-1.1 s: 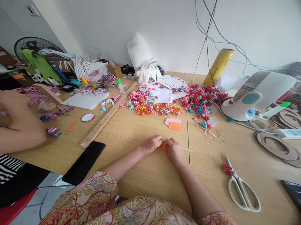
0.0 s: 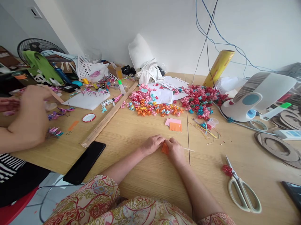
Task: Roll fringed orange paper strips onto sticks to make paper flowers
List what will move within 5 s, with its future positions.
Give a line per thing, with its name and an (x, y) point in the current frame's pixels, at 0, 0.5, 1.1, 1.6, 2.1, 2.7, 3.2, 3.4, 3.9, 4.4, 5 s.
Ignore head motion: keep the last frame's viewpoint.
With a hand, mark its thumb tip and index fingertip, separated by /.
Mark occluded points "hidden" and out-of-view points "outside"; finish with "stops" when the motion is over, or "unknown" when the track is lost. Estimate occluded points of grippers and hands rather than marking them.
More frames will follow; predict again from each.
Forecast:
left hand: (163, 142)/(165, 142) (161, 142)/(162, 143) (162, 142)/(159, 144) (162, 143)/(160, 145) (162, 141)/(164, 141) (162, 142)/(163, 142) (162, 141)/(161, 143) (162, 141)/(160, 144) (161, 142)/(159, 145) (162, 143)/(159, 145) (161, 138)/(163, 136)

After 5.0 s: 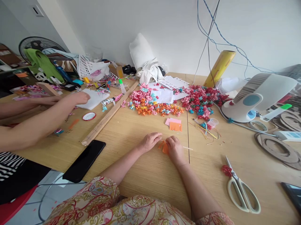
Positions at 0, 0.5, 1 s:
left hand: (161, 138)/(163, 135) (162, 138)/(164, 141) (163, 141)/(163, 141)

